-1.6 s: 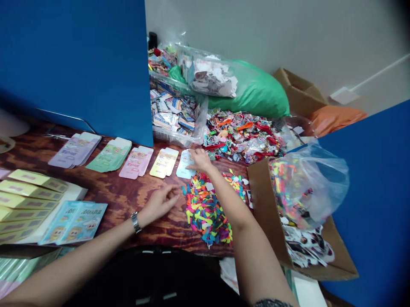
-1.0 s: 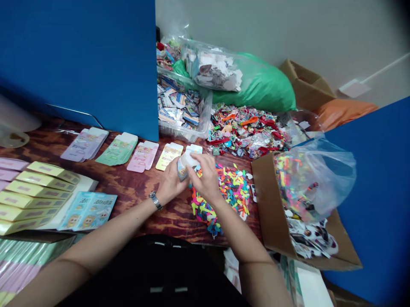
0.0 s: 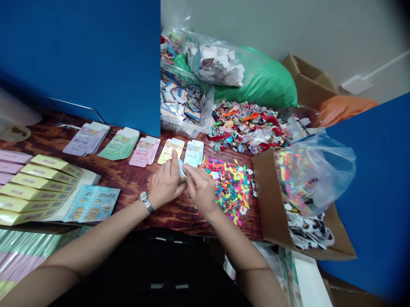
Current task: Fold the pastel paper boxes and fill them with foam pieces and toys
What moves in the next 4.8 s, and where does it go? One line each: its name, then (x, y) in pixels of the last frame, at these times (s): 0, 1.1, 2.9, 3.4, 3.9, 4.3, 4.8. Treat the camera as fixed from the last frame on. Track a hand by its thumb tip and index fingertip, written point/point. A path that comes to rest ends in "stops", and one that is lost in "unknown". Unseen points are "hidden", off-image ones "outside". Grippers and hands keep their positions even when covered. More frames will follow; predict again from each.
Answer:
light blue paper box: (182, 171) (178, 178) hidden hidden (168, 184) (100, 177) (138, 188)
bunch of printed cards: hidden hidden hidden (181, 89) (191, 57) (180, 177) (162, 189)
left hand: (185, 178)/(176, 151) (182, 190)/(176, 166) unknown
right hand: (189, 173)/(181, 164) (213, 167)/(212, 162) (187, 99)/(179, 89) (186, 93)/(180, 87) (196, 82)/(193, 67) (180, 177)/(169, 159) (162, 207)/(161, 181)

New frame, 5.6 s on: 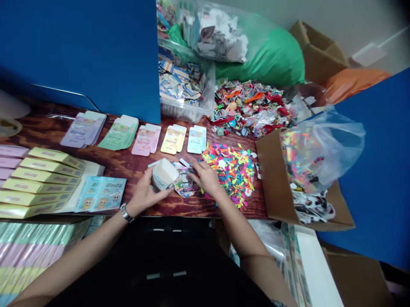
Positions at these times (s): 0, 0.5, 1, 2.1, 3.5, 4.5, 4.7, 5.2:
light blue paper box: (164, 174) (185, 197) (183, 195) (184, 196) (185, 176) (195, 166) stops
bunch of printed cards: (182, 179) (166, 173) stops
left hand: (171, 187)/(162, 165) (178, 205)/(185, 183) (177, 204)/(184, 183) (178, 204)/(185, 181) (186, 184)/(182, 164) (194, 175)/(191, 155) stops
right hand: (188, 172)/(189, 166) (195, 165)/(198, 167) (224, 270)/(224, 275) (192, 168)/(191, 164) (223, 163)/(222, 163) (227, 136)/(226, 135) (219, 131)/(223, 130) (216, 133)/(221, 129)

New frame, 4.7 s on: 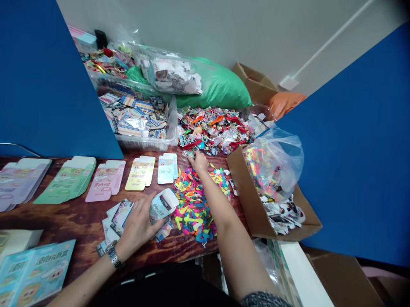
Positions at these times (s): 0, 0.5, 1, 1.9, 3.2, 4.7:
light blue paper box: (163, 205) (167, 204) (164, 196) (158, 194) (150, 204) (147, 204)
red strap keychain toy: (191, 155) (189, 156) (196, 155) (189, 162) (146, 195) (148, 202)
left hand: (164, 215)/(158, 192) (167, 214)/(162, 192) (166, 206)/(158, 185) (160, 204)/(150, 183) (156, 213)/(145, 190) (155, 213)/(139, 192)
right hand: (190, 156)/(193, 154) (188, 158)/(192, 153) (197, 155)/(196, 153) (187, 162)/(186, 159) (158, 196)/(154, 195) (161, 203)/(155, 199)

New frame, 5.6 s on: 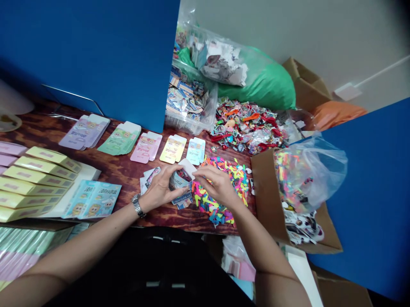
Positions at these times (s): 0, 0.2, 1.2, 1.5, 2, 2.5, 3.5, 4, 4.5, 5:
light blue paper box: (182, 176) (184, 176) (168, 182) (166, 182) (149, 190) (122, 193) (118, 200) stops
light blue paper box: (195, 151) (195, 151) (195, 151) (195, 151) (195, 151) (194, 152) (186, 171) (181, 176) (181, 175) (182, 159)
left hand: (185, 186)/(182, 166) (186, 188)/(184, 165) (172, 192)/(164, 162) (171, 192)/(156, 161) (156, 200)/(147, 171) (135, 196)/(125, 172) (186, 182)/(186, 163) (182, 183)/(177, 157) (182, 182)/(177, 154) (188, 190)/(160, 145)
right hand: (198, 179)/(190, 176) (194, 175)/(191, 161) (175, 190)/(174, 169) (179, 189)/(172, 176) (189, 165)/(184, 155) (196, 154)/(197, 138) (193, 178)/(188, 168) (189, 173)/(184, 170) (184, 181)/(179, 165) (196, 161)/(192, 155)

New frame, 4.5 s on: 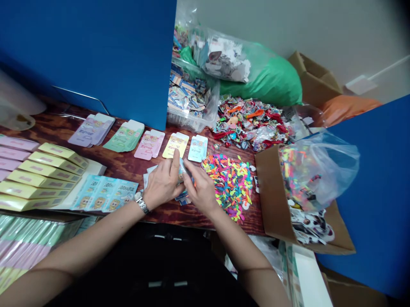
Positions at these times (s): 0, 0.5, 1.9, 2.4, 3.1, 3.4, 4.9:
light blue paper box: (182, 170) (184, 154) (176, 171) (179, 171) (185, 172) (189, 173) (193, 179)
small printed card: hidden hidden (187, 168) (177, 171) (181, 172) (184, 173) hidden
left hand: (183, 177)/(178, 149) (189, 184)/(161, 138) (176, 180)/(173, 163) (176, 180)/(172, 160) (181, 182)/(178, 162) (185, 183)/(181, 162) (187, 188)/(185, 168)
right hand: (185, 175)/(180, 159) (197, 155)/(193, 150) (195, 166)/(189, 165) (217, 159)/(215, 155) (238, 160)/(236, 158) (237, 174)/(236, 169) (233, 171)/(232, 172)

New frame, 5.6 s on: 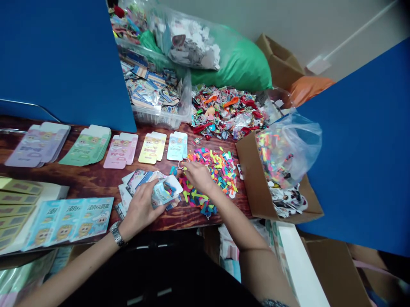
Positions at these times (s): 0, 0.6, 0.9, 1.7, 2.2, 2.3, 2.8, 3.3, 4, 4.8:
light blue paper box: (166, 191) (168, 187) (167, 186) (163, 181) (161, 180) (160, 179) (159, 178) (161, 181) (158, 181) (116, 219)
orange strap keychain toy: hidden (200, 140) (199, 139) (168, 171) (163, 173) (165, 172) (161, 173) hidden hidden hidden
left hand: (165, 200)/(161, 179) (168, 197)/(161, 174) (168, 195)/(160, 174) (171, 190)/(161, 171) (167, 189)/(158, 166) (166, 187)/(157, 165) (165, 187)/(154, 164) (169, 193)/(161, 168) (164, 190)/(149, 163) (124, 226)/(103, 200)
right hand: (185, 170)/(179, 168) (199, 140)/(199, 137) (195, 141)/(197, 135) (172, 174)/(171, 173) (167, 182)/(167, 182) (166, 178)/(163, 173) (167, 181)/(165, 178) (172, 182)/(165, 179) (167, 183)/(154, 175) (130, 201)/(122, 185)

